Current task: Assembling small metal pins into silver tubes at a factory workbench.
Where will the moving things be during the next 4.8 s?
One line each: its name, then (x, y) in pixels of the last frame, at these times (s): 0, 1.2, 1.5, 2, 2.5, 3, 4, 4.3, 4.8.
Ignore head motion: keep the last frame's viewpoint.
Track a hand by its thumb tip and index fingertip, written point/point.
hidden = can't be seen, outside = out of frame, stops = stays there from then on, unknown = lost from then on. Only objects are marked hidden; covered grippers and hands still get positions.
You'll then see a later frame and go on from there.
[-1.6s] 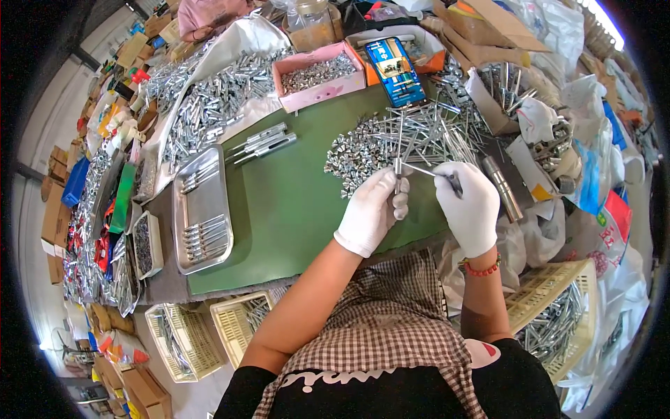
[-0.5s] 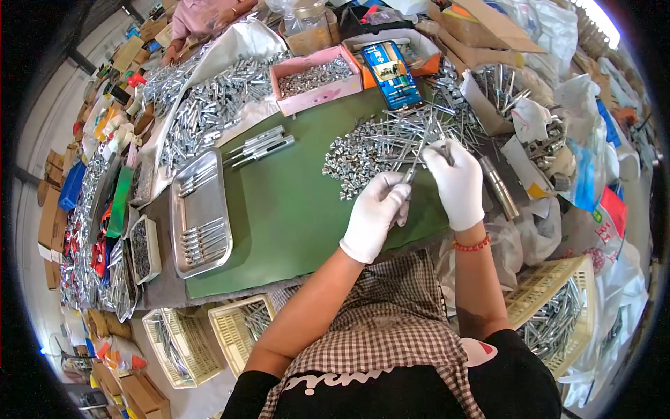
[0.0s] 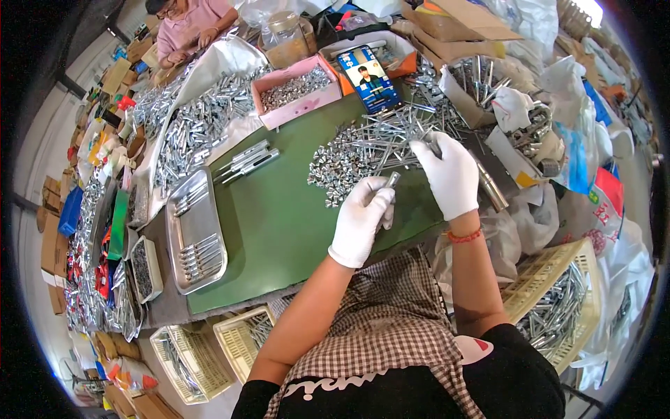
small metal driver tool: (432, 147) hidden hidden hidden hidden hidden (376, 167) (369, 251) (404, 256)
silver tube with narrow stem: (259, 162) (259, 162) (259, 162) (268, 161) (254, 254) (271, 269) (279, 266) (312, 281) (342, 284)
metal plunger rod: hidden hidden hidden hidden hidden (188, 201) (317, 181) (330, 243) (367, 250)
left hand: (390, 194)/(390, 187) (391, 202)/(396, 198) (392, 202)/(396, 194) (266, 160)/(262, 157) (277, 255)/(253, 243) (286, 274)/(269, 255) (291, 270)/(283, 254) (323, 289)/(317, 271) (346, 297)/(346, 272)
right hand: (415, 149)/(419, 152) (579, 132)/(578, 125) (472, 168)/(464, 151) (412, 207)/(407, 202) (296, 183)/(291, 181) (191, 199)/(194, 191) (316, 180)/(299, 143) (329, 257)/(323, 228) (365, 260)/(360, 245)

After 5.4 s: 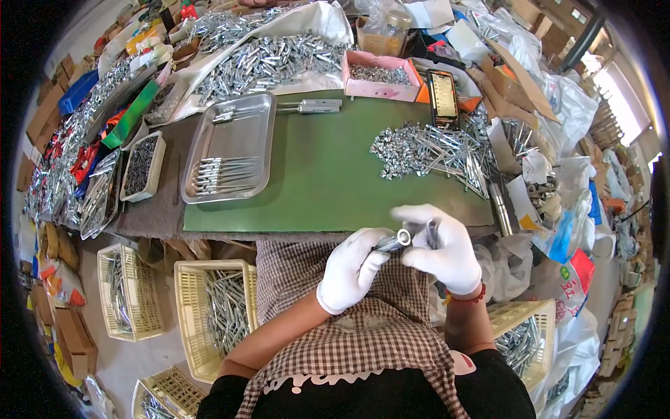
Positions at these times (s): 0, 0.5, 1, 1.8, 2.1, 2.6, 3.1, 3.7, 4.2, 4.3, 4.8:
small metal driver tool: (432, 234) (431, 236) (427, 208) (429, 209) (430, 210) (405, 150) (415, 200) (405, 205) stops
silver tube with narrow stem: (390, 242) (397, 229) (398, 206) (401, 200) (402, 200) (399, 204) (395, 202) stops
left hand: (388, 255)/(386, 235) (393, 249)/(388, 224) (381, 225)/(383, 206) (380, 215)/(396, 201) (381, 214)/(392, 206) (378, 217)/(386, 208) stops
right hand: (398, 255)/(396, 220) (399, 238)/(399, 212) (419, 206)/(400, 205) (414, 215)/(412, 207) (418, 210)/(416, 203) (408, 153)/(408, 148) (407, 201)/(408, 195) (399, 209)/(405, 204) stops

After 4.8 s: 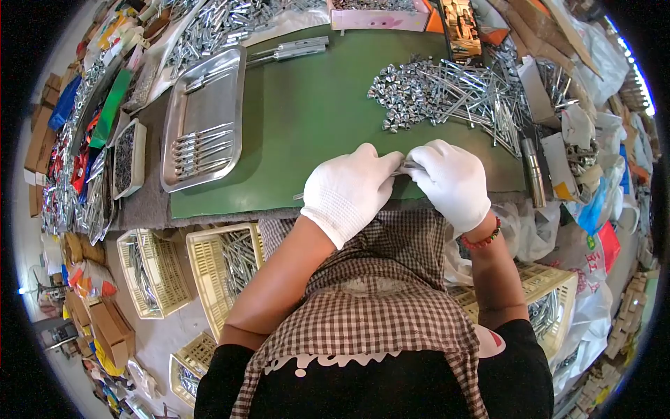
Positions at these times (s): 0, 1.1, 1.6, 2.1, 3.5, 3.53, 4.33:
small metal driver tool: (415, 164) (425, 117) (434, 154) (426, 171) (456, 147) (454, 147) (467, 167)
silver tube with narrow stem: (395, 171) (398, 170) (399, 170) (401, 172) (314, 193) (318, 192) hidden
left hand: (384, 176)/(393, 161) (387, 175)/(393, 165) (387, 177)/(393, 167) (386, 180)/(396, 165) (394, 179)/(390, 174) (397, 177)/(393, 173) (296, 89)/(294, 69)
right hand: (406, 170)/(416, 164) (417, 123)/(424, 116) (421, 155)/(423, 149) (416, 173)/(421, 168) (472, 126)/(434, 152) (474, 124)/(437, 149) (481, 140)/(452, 156)

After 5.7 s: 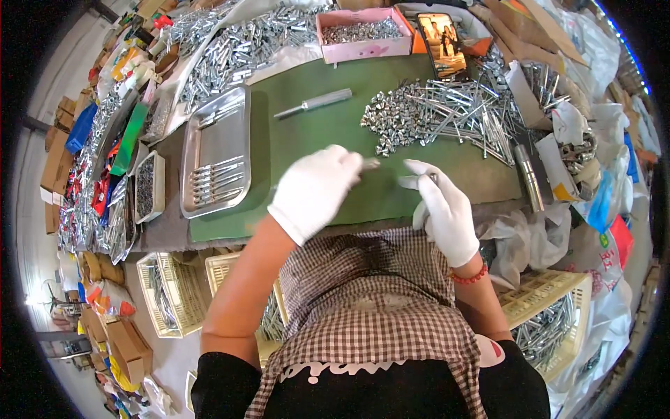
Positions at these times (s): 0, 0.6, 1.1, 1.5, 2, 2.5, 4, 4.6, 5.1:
small metal driver tool: (432, 180) (426, 185) (427, 182) (403, 97) (422, 119) (417, 188) (413, 185) (412, 190) (434, 149)
silver tube with narrow stem: (364, 164) (380, 194) (385, 195) (390, 192) (390, 191) (387, 193) (386, 193) (388, 192) (395, 187)
left hand: (351, 178)/(353, 165) (367, 200)/(384, 185) (370, 200)/(383, 189) (373, 201)/(382, 189) (374, 199)/(382, 187) stops
right hand: (426, 177)/(411, 167) (408, 189)/(405, 188) (413, 184)/(412, 174) (404, 98)/(405, 95) (419, 124)/(413, 115) (398, 194)/(401, 187) (404, 189)/(399, 178) (401, 191)/(400, 181) (450, 125)/(423, 153)

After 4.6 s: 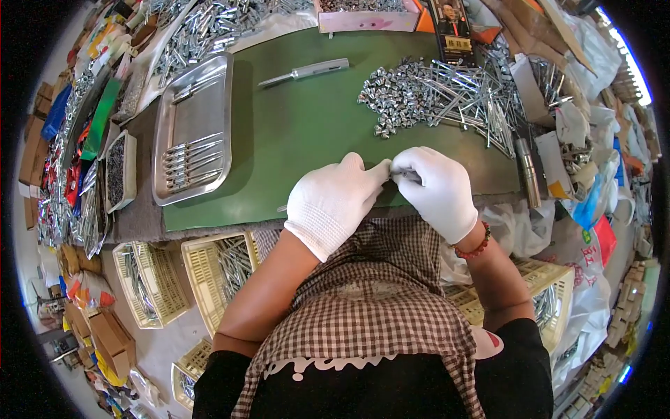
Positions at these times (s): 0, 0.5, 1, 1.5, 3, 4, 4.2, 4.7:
small metal driver tool: (411, 176) (441, 135) (433, 153) (457, 153) (415, 163) (428, 167) (434, 162) (369, 92)
silver tube with narrow stem: (385, 177) (392, 172) (290, 193) hidden hidden hidden hidden hidden
silver tube with narrow stem: (312, 70) (312, 70) (312, 70) (312, 70) (378, 176) (382, 182) (386, 179) (384, 176)
left hand: (371, 185)/(380, 170) (375, 185)/(380, 170) (381, 181)/(372, 173) (235, 263)/(227, 248) (372, 192)/(376, 157) (372, 189)/(387, 173) (365, 187)/(379, 175) (364, 183)/(375, 171)
right hand: (399, 176)/(399, 166) (460, 111)/(430, 138) (450, 121)/(420, 162) (474, 130)/(446, 155) (403, 167)/(399, 182) (417, 171)/(415, 186) (418, 162)/(418, 172) (372, 95)/(374, 92)

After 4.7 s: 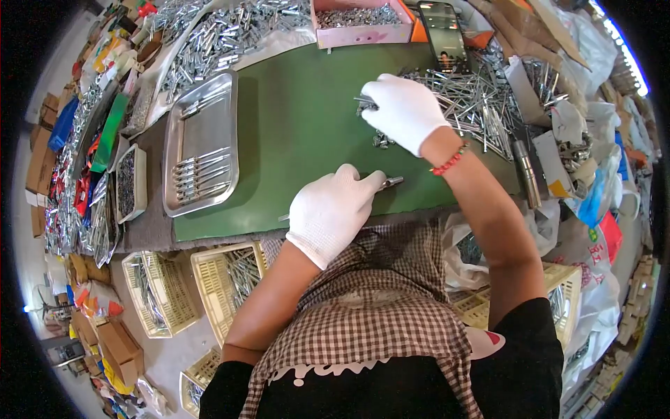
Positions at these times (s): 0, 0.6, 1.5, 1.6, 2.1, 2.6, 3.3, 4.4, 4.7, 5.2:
small metal driver tool: (367, 104) (406, 166) (402, 182) (401, 184) (421, 123) (422, 134) (420, 154) (434, 143) (411, 165) (434, 153)
left hand: (366, 192)/(376, 180) (367, 190)/(373, 181) (369, 197)/(372, 183) (369, 198)/(372, 183) (368, 195)/(375, 186) (368, 196)/(375, 186) (369, 195)/(375, 185) (373, 195)/(377, 183) (374, 200)/(373, 191) (327, 229)/(317, 221)
right hand: (370, 107)/(373, 103) (393, 170)/(395, 161) (395, 185)/(398, 179) (396, 186)/(399, 179) (413, 129)/(423, 128) (417, 137)/(423, 131) (412, 157)/(413, 150) (444, 122)/(417, 146) (422, 137)/(395, 166) (448, 131)/(425, 151)

